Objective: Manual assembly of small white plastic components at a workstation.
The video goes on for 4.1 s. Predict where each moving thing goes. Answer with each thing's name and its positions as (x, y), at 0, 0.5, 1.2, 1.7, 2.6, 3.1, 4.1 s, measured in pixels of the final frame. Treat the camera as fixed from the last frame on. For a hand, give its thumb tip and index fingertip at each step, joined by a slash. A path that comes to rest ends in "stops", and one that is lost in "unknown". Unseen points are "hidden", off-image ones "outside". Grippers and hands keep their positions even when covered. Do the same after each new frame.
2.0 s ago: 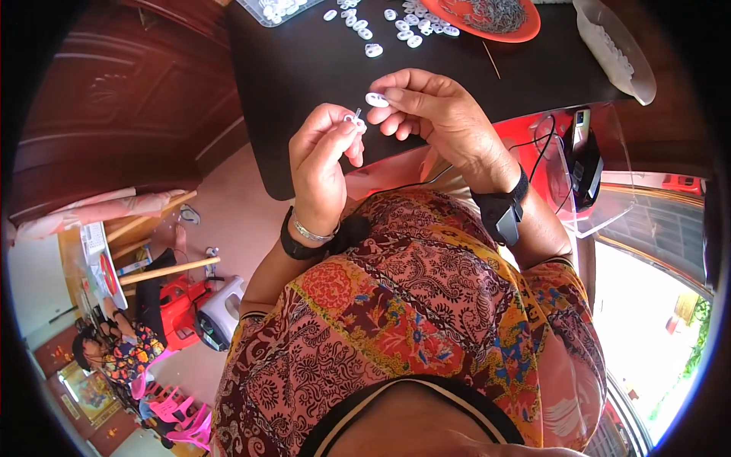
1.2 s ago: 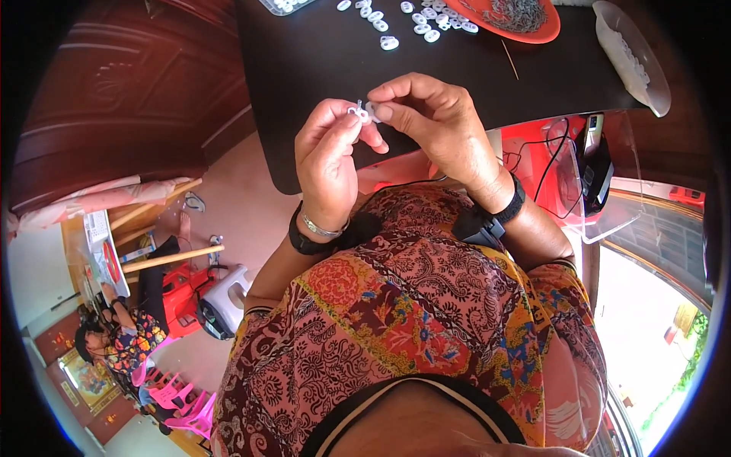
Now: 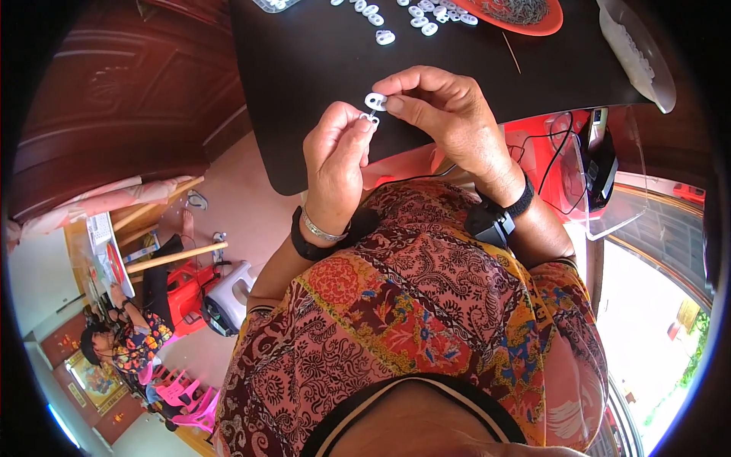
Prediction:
white plastic insert with spring: (369, 119) (370, 119) (373, 123) (373, 131) (374, 133) hidden hidden
white oval two-hole shell: (376, 102) (373, 108) (374, 115) (374, 121) (374, 127) (372, 135) hidden
left hand: (363, 122)/(367, 134) (365, 121)/(370, 134) (362, 113)/(379, 127) (358, 114)/(371, 137) (358, 125)/(369, 136) (351, 128)/(362, 153) (164, 17)/(219, 54)
right hand: (393, 105)/(379, 92) (388, 111)/(377, 100) (380, 139)/(372, 110) (378, 144)/(365, 113) (375, 144)/(369, 119) (369, 147)/(364, 127) unknown

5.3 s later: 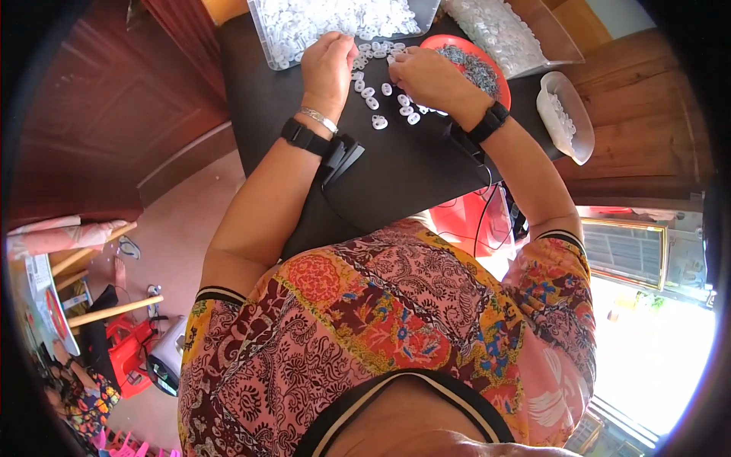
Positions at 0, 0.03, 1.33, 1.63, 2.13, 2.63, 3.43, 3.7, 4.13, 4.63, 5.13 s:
white plastic two-ring insert: (379, 122) (379, 122) (379, 120) (387, 119) (410, 90) (418, 88) (413, 92) (409, 94) (420, 98) (448, 115) (405, 126)
left hand: (347, 37)/(356, 53) (347, 37)/(355, 53) (353, 39)/(359, 56) (364, 47)/(367, 63) (403, 87)/(401, 93) (375, 77)/(369, 79) (401, 88)/(395, 99) (400, 86)/(396, 100) (408, 91)/(409, 105) (441, 128)/(427, 138) (401, 125)/(397, 142)
right hand: (400, 82)/(402, 81) (401, 81)/(403, 81) (381, 124)/(383, 115) (391, 120)/(395, 112) (413, 93)/(412, 94) (424, 89)/(415, 80) (409, 101)/(413, 85) (420, 101)/(420, 89) (422, 103)/(424, 98) (452, 113)/(448, 112) (398, 82)/(397, 76)

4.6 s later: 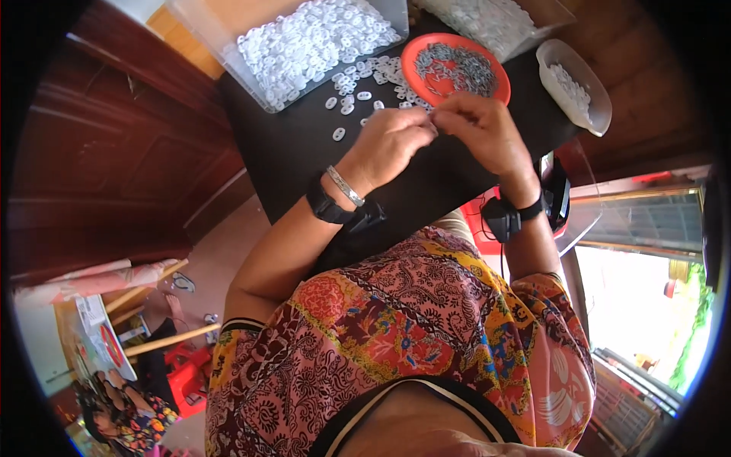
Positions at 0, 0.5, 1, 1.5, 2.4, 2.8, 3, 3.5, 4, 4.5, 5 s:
white plastic two-ring insert: (432, 119) (396, 141) (392, 135) (375, 124) (386, 136) (387, 137) (387, 137) (327, 102) (333, 103) (350, 113) (367, 121)
white oval two-hole shell: (378, 105) (378, 105) (378, 105) (378, 105) (378, 105) (378, 105) (378, 105) (378, 105) (372, 90) (367, 122) (386, 110)
small metal spring: hidden hidden hidden (391, 114) (388, 131) (387, 133) (386, 133) (325, 95) (338, 100) (351, 106) (365, 113)
left hand: (431, 133)/(422, 146) (393, 140)/(394, 156) (385, 135)/(385, 150) (370, 125)/(372, 140) (381, 136)/(375, 148) (384, 136)/(378, 149) (383, 137)/(379, 151) (320, 103)/(328, 111) (328, 103)/(338, 114) (340, 112)/(352, 124) (357, 118)/(364, 132)
right hand: (440, 114)/(438, 114) (387, 96)/(386, 89) (383, 97)/(387, 94) (400, 112)/(398, 114) (398, 130)/(396, 127) (398, 132)/(399, 128) (396, 134)/(396, 131) (379, 99)/(371, 93) (377, 92)/(368, 85) (374, 128)/(361, 116) (394, 109)/(381, 103)

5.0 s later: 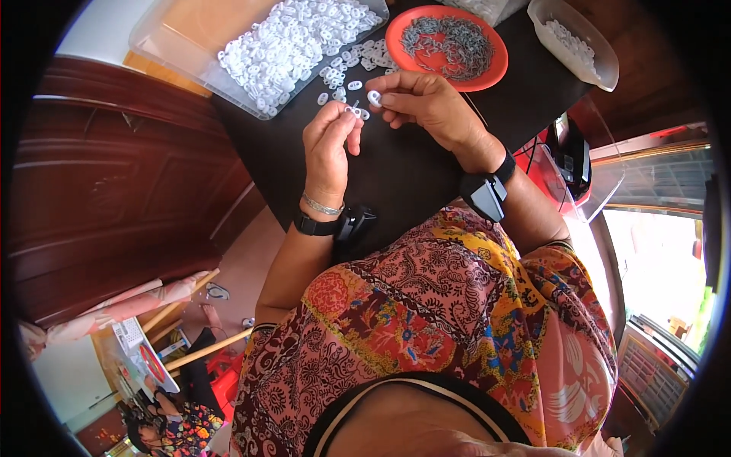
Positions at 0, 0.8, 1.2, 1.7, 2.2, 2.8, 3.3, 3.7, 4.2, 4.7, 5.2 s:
white oval two-hole shell: (375, 98) (373, 105) (373, 100) (370, 104) (367, 110) (363, 116) (363, 118) (366, 118) (367, 117) stops
left hand: (347, 112)/(358, 124) (360, 117)/(369, 128) (360, 118)/(366, 132) (361, 117)/(367, 131) (363, 119)/(370, 133) (352, 110)/(365, 129) (349, 114)/(361, 136) (352, 113)/(363, 133) (354, 118)/(356, 142) (355, 121)/(354, 147) (353, 125)/(362, 143)
right hand: (383, 95)/(371, 91) (384, 98)/(373, 97) (385, 99)/(375, 94) (381, 103)/(372, 98) (374, 117)/(366, 106) (368, 135)/(360, 113) (368, 138)/(362, 113) (368, 137)/(361, 111) (369, 138)/(362, 110) (369, 142)/(365, 115) (371, 139)/(367, 120)

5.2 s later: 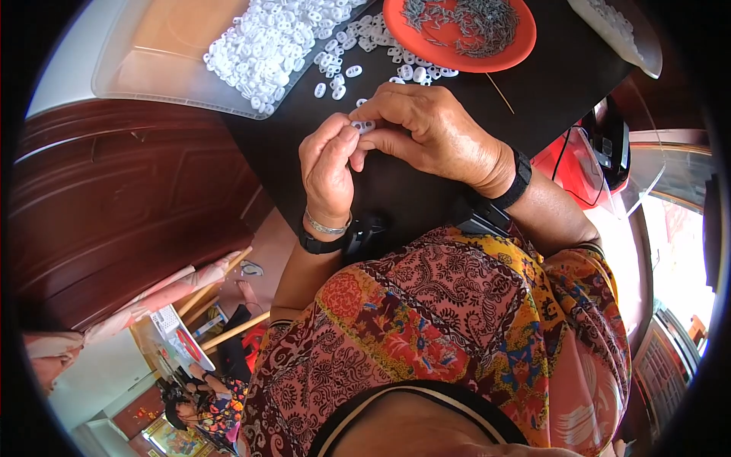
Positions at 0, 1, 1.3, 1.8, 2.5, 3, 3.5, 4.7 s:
left hand: (347, 127)/(362, 144) (333, 122)/(357, 135) (337, 127)/(357, 140) (343, 121)/(358, 139) (287, 107)/(307, 112) (300, 95)/(319, 106) (302, 97)/(322, 107) (202, 265)/(223, 260)
right hand: (369, 142)/(360, 122) (365, 142)/(350, 114) (365, 138)/(349, 116) (368, 132)/(364, 118) outside (376, 32)/(380, 28) (377, 14)/(371, 8) (464, 192)/(453, 191)

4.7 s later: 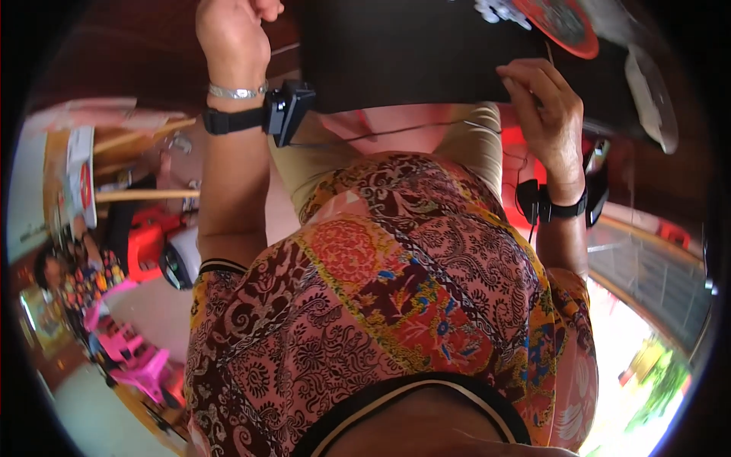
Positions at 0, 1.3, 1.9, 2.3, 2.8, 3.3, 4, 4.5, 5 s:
left hand: outside (235, 192)/(249, 192) (245, 178)/(257, 180) (247, 159)/(258, 162) (242, 198)/(255, 200) (217, 175)/(229, 175) (242, 146)/(247, 147) (228, 143)/(234, 143) (231, 145)/(239, 147)
right hand: (513, 81)/(506, 71) (408, 77)/(402, 74) (409, 76)/(404, 72) (408, 77)/(403, 74) (331, 125)/(321, 122) (209, 141)/(208, 136) (336, 116)/(341, 117) (353, 118)/(355, 117) (361, 142)/(362, 139)

